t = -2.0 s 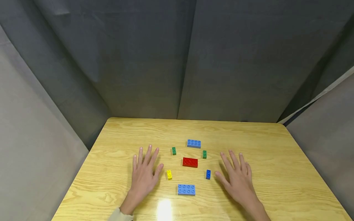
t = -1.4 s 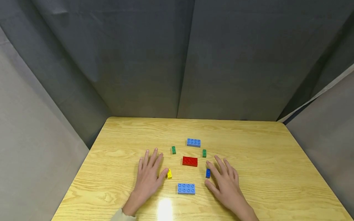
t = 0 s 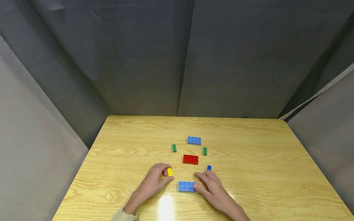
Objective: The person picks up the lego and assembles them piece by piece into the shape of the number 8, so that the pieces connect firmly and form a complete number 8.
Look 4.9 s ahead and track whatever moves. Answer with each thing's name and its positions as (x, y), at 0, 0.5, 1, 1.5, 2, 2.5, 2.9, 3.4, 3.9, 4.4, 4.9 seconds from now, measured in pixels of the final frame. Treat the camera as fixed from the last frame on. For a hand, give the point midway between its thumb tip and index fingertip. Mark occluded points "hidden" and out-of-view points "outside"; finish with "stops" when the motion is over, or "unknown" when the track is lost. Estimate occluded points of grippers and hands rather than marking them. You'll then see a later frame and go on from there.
small yellow lego brick: (170, 173) (170, 172) (170, 172) (173, 173) (176, 175) (178, 175) (178, 175) (179, 176) (180, 177) stops
left hand: (178, 171) (178, 170) (178, 171) (181, 172) (183, 173) (185, 174) (185, 174) (187, 176) stops

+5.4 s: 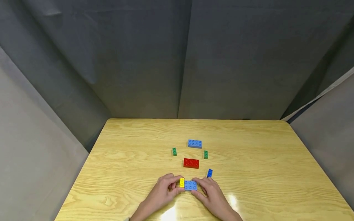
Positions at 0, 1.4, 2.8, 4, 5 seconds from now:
right hand: (196, 183) (196, 183) (203, 177) (207, 174) (211, 171)

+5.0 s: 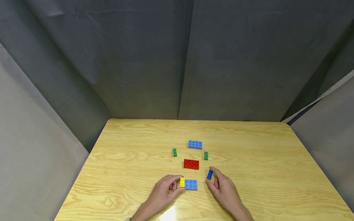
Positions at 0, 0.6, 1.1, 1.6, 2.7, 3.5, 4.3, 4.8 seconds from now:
small dark blue lego brick: (210, 175) (210, 175) (208, 176) (206, 176) (197, 181) stops
right hand: (211, 172) (213, 173) (212, 173) (209, 174) (201, 179) stops

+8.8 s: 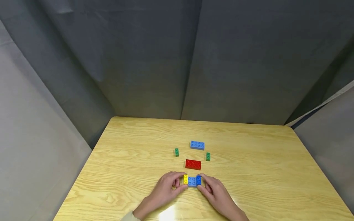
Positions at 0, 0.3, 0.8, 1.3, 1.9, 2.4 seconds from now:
left hand: (192, 179) (192, 176) (189, 170) (188, 163) (190, 162) (192, 162)

